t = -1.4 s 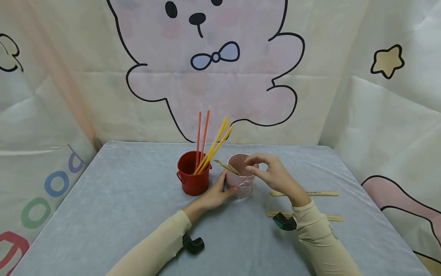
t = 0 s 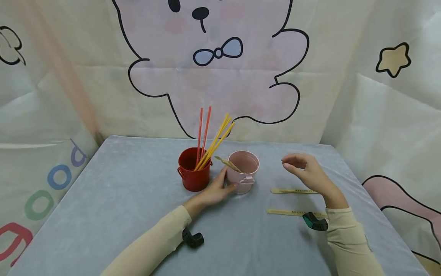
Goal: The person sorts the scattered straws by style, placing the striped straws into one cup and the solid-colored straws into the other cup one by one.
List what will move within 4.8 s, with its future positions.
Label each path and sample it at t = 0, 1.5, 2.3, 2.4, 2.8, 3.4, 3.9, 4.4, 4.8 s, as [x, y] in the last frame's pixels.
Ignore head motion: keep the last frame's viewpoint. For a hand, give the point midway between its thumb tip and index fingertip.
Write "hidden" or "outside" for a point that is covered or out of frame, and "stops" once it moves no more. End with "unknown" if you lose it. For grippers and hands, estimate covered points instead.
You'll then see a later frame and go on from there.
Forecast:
brown paper-wrapped straw: [304, 192] [300, 179] [301, 148] [304, 148] [317, 144] [265, 146] [246, 158] [232, 163] [232, 163]
right hand: [286, 166] [300, 181] [304, 150] [308, 148] [318, 143] [270, 146] [248, 156] [245, 159] [256, 152]

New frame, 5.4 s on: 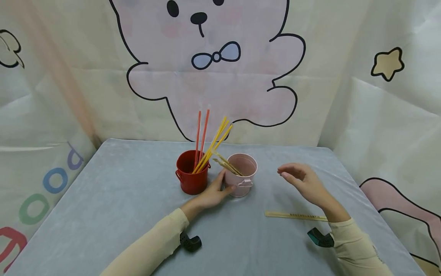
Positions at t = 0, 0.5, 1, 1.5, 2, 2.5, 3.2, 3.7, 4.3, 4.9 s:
brown paper-wrapped straw: [302, 217] [302, 217] [302, 215] [302, 216] [306, 214] [302, 187] [282, 156] [276, 138] [262, 135] [242, 148]
right hand: [285, 174] [303, 210] [302, 216] [301, 218] [305, 214] [305, 189] [286, 156] [278, 141] [263, 139] [246, 149]

